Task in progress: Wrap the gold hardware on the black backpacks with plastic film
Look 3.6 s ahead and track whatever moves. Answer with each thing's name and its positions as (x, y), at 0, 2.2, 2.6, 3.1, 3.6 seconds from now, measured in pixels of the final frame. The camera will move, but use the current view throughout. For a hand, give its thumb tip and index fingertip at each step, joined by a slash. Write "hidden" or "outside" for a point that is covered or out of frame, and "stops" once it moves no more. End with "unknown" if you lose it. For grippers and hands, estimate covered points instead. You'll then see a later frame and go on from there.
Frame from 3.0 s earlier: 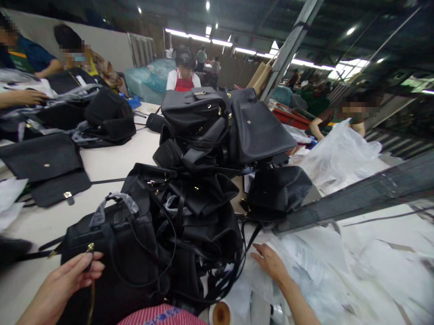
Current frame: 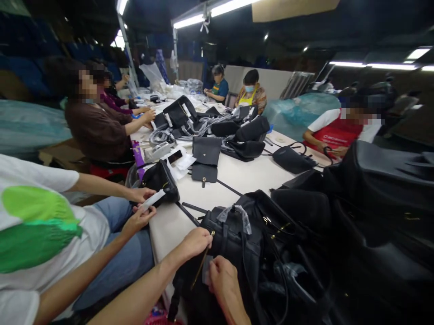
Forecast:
black backpack with gold hardware: (220, 266) (266, 322) outside outside outside
small piece of plastic film: (207, 270) outside outside outside outside
left hand: (210, 240)/(210, 249) outside outside outside outside

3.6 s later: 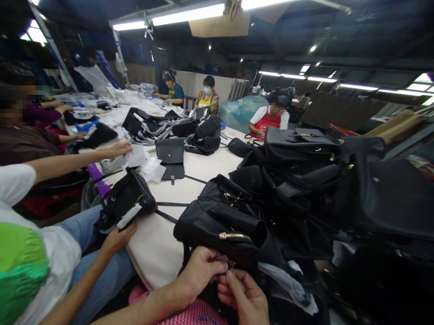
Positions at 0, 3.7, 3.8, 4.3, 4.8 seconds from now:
black backpack with gold hardware: (224, 251) (227, 230) (225, 230) (224, 231) (224, 235)
small piece of plastic film: (224, 273) (236, 243) (234, 241) (233, 244) (230, 247)
left hand: (232, 269)/(231, 267) (238, 241)/(235, 251) (236, 243)/(234, 253) (229, 249)/(237, 236) (234, 247)/(234, 247)
right hand: (229, 271)/(227, 275) (237, 244)/(239, 260) (235, 237)/(237, 253) (235, 240)/(235, 257) (232, 245)/(231, 259)

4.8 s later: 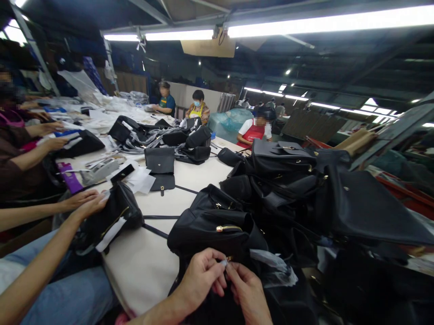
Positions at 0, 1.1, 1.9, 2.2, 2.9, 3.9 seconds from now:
small piece of plastic film: (224, 264) (225, 268) (227, 269) (225, 271) (224, 270) (224, 274)
left hand: (228, 264)/(228, 263) (227, 271)/(220, 266) (231, 269)/(222, 271) (231, 273)/(223, 273) (226, 273)/(219, 273) (222, 281)/(221, 282)
right hand: (226, 261)/(225, 276) (230, 266)/(228, 267) (233, 266)/(226, 271) (227, 264)/(226, 269) (224, 264)/(225, 266) (228, 264)/(226, 276)

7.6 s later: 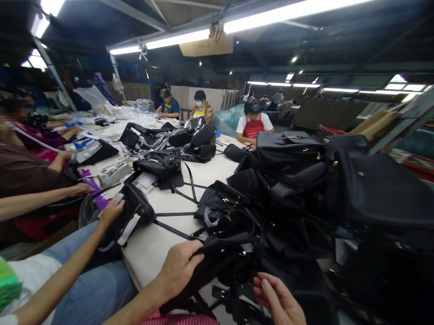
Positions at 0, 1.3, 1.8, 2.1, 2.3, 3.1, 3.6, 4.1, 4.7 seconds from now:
black backpack with gold hardware: (220, 271) (222, 275) (213, 283) (204, 263) (197, 266) (220, 271) (233, 274) (232, 270) (230, 265)
left hand: (201, 254)/(202, 260) (211, 274)/(221, 261) (222, 312)/(225, 307) (204, 281)/(208, 243) (192, 254)/(197, 245) unknown
right hand: (259, 277)/(254, 273) (238, 270)/(238, 270) (242, 281)/(238, 267) (217, 269)/(225, 239) (208, 267)/(210, 245) unknown

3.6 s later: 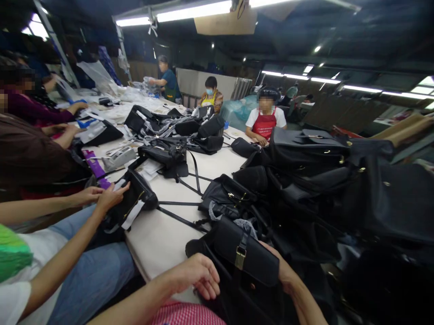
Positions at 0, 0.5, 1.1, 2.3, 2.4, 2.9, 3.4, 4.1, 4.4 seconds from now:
left hand: (217, 286)/(220, 287) (231, 251)/(236, 265) (231, 251)/(227, 279) (224, 274)/(227, 275) (223, 271)/(226, 275) (218, 262)/(221, 269) (218, 256)/(224, 262) (221, 263)/(228, 268) (225, 265)/(228, 272)

